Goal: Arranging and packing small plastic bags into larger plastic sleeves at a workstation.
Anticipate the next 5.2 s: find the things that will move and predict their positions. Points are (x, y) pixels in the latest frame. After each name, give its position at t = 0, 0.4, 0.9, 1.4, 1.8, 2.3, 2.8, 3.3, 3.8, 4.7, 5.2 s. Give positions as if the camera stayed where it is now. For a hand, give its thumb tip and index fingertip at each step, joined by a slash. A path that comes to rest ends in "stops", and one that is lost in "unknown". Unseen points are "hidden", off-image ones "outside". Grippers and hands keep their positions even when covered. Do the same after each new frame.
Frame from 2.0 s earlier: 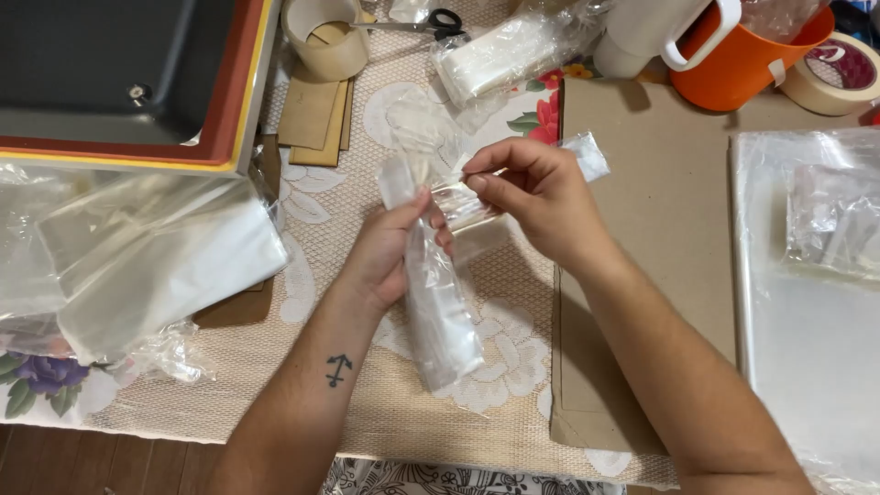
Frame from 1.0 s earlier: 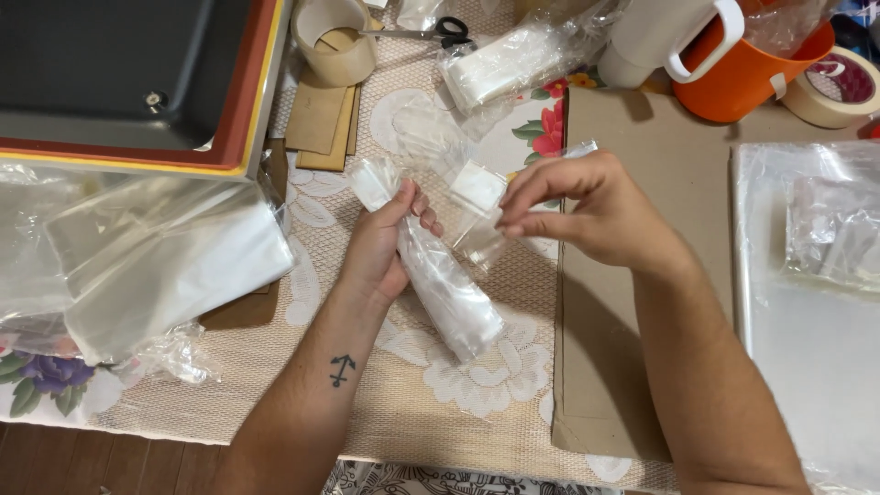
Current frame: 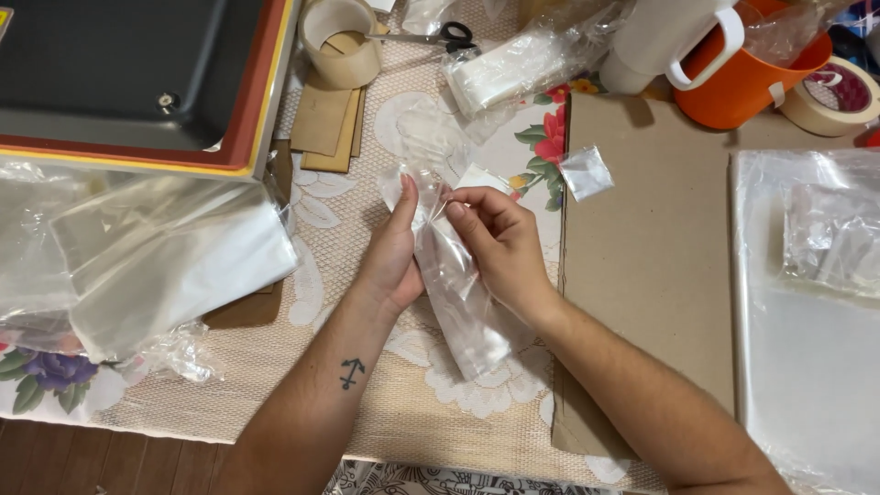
stack of long clear plastic bags: (443, 275) (445, 277) (445, 276) (439, 273) (421, 253) (414, 251) (419, 264) (422, 265) (431, 271) (432, 277) (433, 278)
clear plastic bag: (458, 268) (458, 277) (455, 287) (450, 287) hidden hidden hidden hidden hidden hidden hidden
clear plastic bag: (483, 182) (483, 182) (483, 182) (483, 182) (483, 182) (483, 182) (470, 201) (466, 213) (464, 179) (454, 184) (457, 184)
left hand: (407, 172)/(446, 187) (408, 176)/(449, 190) (391, 173)/(455, 184) (435, 191)/(457, 202) (403, 180)/(420, 171) (388, 169)/(404, 163) (404, 179)/(416, 174) (407, 180)/(418, 176) (428, 184)/(437, 194) (450, 199)/(450, 205) (449, 194)/(451, 201)
right hand: (444, 204)/(443, 197) (452, 220)/(456, 174) (441, 226)/(430, 188) (416, 258)/(461, 168) (474, 309)/(476, 227) (488, 262)/(487, 245) (481, 206)/(489, 183) (473, 223)/(480, 194) (473, 182)/(481, 174) (485, 194)/(474, 177) (480, 181)/(482, 171)

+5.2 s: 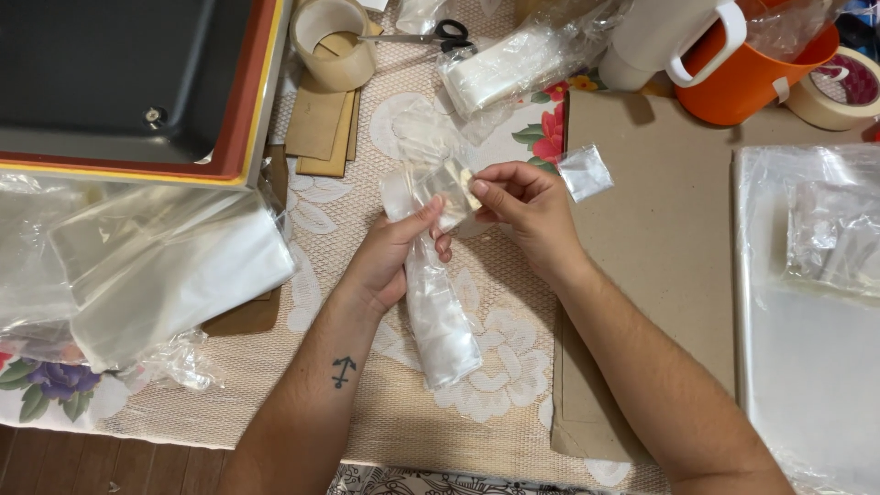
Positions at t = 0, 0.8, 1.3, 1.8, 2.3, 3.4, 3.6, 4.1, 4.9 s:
stack of long clear plastic bags: (429, 285) (424, 276) (427, 274) (423, 268) (431, 281) (445, 284) (447, 287) (387, 239) (399, 241)
clear plastic bag: (448, 194) (448, 187) (451, 184) (450, 207) (474, 220) (453, 271) (454, 282) hidden hidden
clear plastic bag: hidden hidden (464, 245) (464, 245) (464, 245) (464, 245) (464, 245) (464, 245) (462, 219)
left hand: (444, 199)/(446, 205) (433, 198)/(433, 204) (435, 200)/(438, 206) (417, 187)/(421, 195) (450, 209)/(448, 213) (407, 181)/(462, 196) (447, 200)/(462, 207) (330, 166)/(371, 155) (348, 160)/(393, 151)
right hand: (476, 186)/(477, 175) (459, 217)/(456, 226) (469, 192)/(473, 160) (471, 253)/(474, 239) (482, 171)/(474, 184) (449, 206)/(453, 198) (458, 204)/(457, 188) (461, 290)/(453, 219) (478, 212)/(478, 193)

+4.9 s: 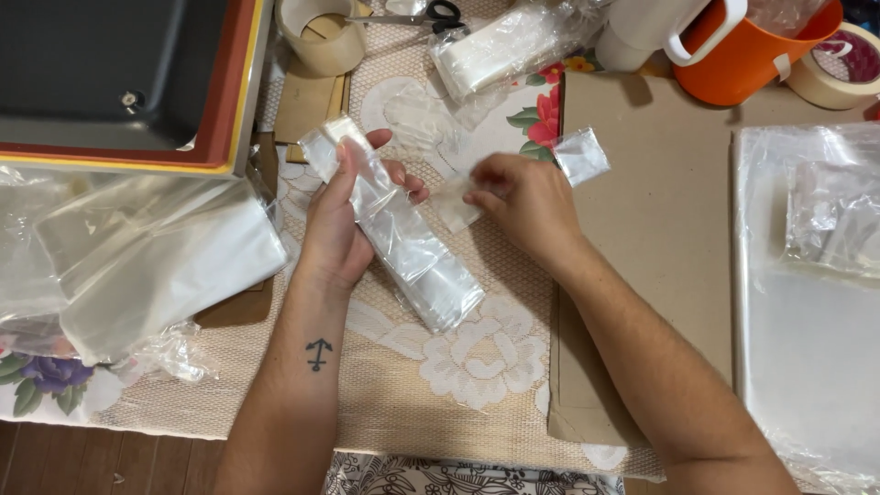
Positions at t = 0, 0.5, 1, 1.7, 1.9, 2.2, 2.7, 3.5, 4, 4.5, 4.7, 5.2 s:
stack of long clear plastic bags: (393, 228) (403, 233) (382, 232) (395, 232) (361, 205) (400, 213) (454, 233) (415, 219) (433, 250) (454, 290) stops
left hand: (339, 146)/(386, 136) (349, 151)/(398, 145) (311, 156)/(354, 136) (325, 144)/(401, 147) (269, 112)/(356, 118) (347, 116)/(430, 132) (457, 151)/(499, 170) (333, 157)/(398, 151) (367, 191)/(400, 180) (366, 258)/(362, 224) (544, 390)/(557, 299) (408, 309)/(417, 258)
right hand: (474, 198)/(473, 178) (419, 225)/(418, 217) (452, 294)/(449, 293) (394, 281)/(395, 251) (432, 295)/(424, 288) (450, 296)/(444, 158) (461, 272)/(480, 229) (493, 242)/(476, 246) (513, 281)/(503, 270) (516, 295)/(510, 286) (508, 288)/(502, 280) (513, 290)/(509, 282)

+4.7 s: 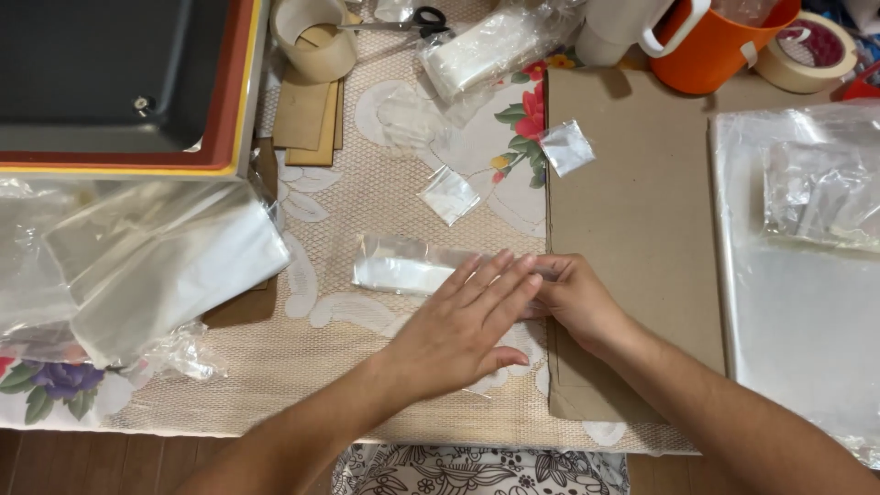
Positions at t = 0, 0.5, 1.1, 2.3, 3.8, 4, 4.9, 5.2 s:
clear plastic bag: (448, 195) (448, 195) (448, 195) (448, 195) (435, 186) (435, 211) (453, 237) (458, 229)
left hand: (536, 365)/(543, 277) (404, 299)/(410, 250) (400, 293)/(414, 257) (371, 257)/(386, 238) (503, 361)/(492, 277) (504, 358)/(488, 283) (454, 231)/(452, 201) (444, 216)/(435, 209)
right hand: (499, 273)/(492, 268) (504, 275)/(500, 269) (525, 267)/(526, 251) (512, 303)/(470, 288) (442, 185)/(451, 178) (441, 212)/(446, 216) (456, 231)/(456, 219) (483, 217)/(488, 206)

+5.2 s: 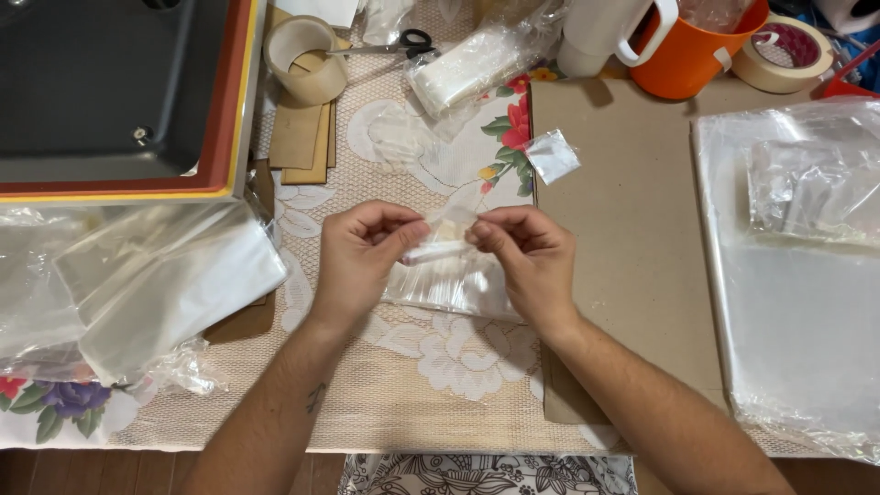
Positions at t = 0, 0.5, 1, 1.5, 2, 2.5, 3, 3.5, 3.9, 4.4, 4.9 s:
clear plastic bag: (443, 237) (355, 190) (452, 220) (489, 217) (429, 179) (392, 230) (322, 392) (305, 429) (418, 345) (415, 307) (424, 251)
clear plastic bag: hidden (577, 234) (523, 333) (522, 312) (521, 299) (499, 289) (499, 289) (477, 287) (448, 288) (449, 304) (447, 266)
left hand: (432, 226)/(424, 219) (324, 177)/(315, 168) (447, 212)/(449, 199) (482, 223)/(490, 202) (395, 178)/(401, 166) (320, 220)/(319, 212) (276, 397)/(265, 417) (306, 387)/(317, 415) (390, 312)/(399, 314) (404, 280)/(419, 273) (355, 218)/(357, 215)
right hand: (471, 225)/(475, 214) (606, 242)/(619, 230) (512, 282)/(508, 267) (491, 214)/(554, 128) (503, 251)/(498, 248) (529, 205)/(502, 241) (455, 281)/(460, 224) (442, 258)/(435, 255) (405, 257)/(403, 245) (429, 271)/(421, 256) (473, 247)/(464, 244)

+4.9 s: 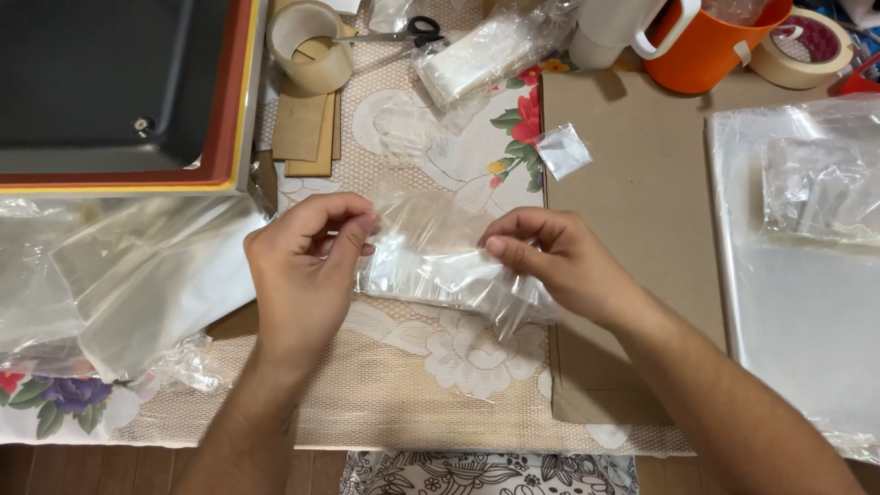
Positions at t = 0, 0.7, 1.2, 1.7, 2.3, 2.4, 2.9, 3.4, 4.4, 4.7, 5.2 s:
clear plastic bag: (440, 250) (485, 246) (475, 231) (447, 248) (445, 270) (445, 270) hidden hidden hidden hidden hidden
clear plastic bag: (461, 264) (489, 256) (482, 252) (457, 253) hidden hidden hidden hidden hidden hidden hidden
left hand: (367, 214)/(369, 211) (490, 213)/(515, 198) (445, 151)/(447, 164) (381, 237)/(378, 215) (381, 262)/(386, 250) (380, 262)/(384, 250) (394, 273)/(408, 243) (439, 321)/(432, 285) (444, 309)/(440, 288) stops
right hand: (486, 245)/(476, 241) (502, 321)/(417, 236) (472, 253)/(438, 274) (496, 261)/(489, 234) (486, 284)/(463, 252) (477, 291)/(461, 263) (459, 315)/(456, 270) (459, 318)/(457, 267) (448, 294)/(451, 258) (447, 298)/(461, 273) (443, 290)/(458, 273)

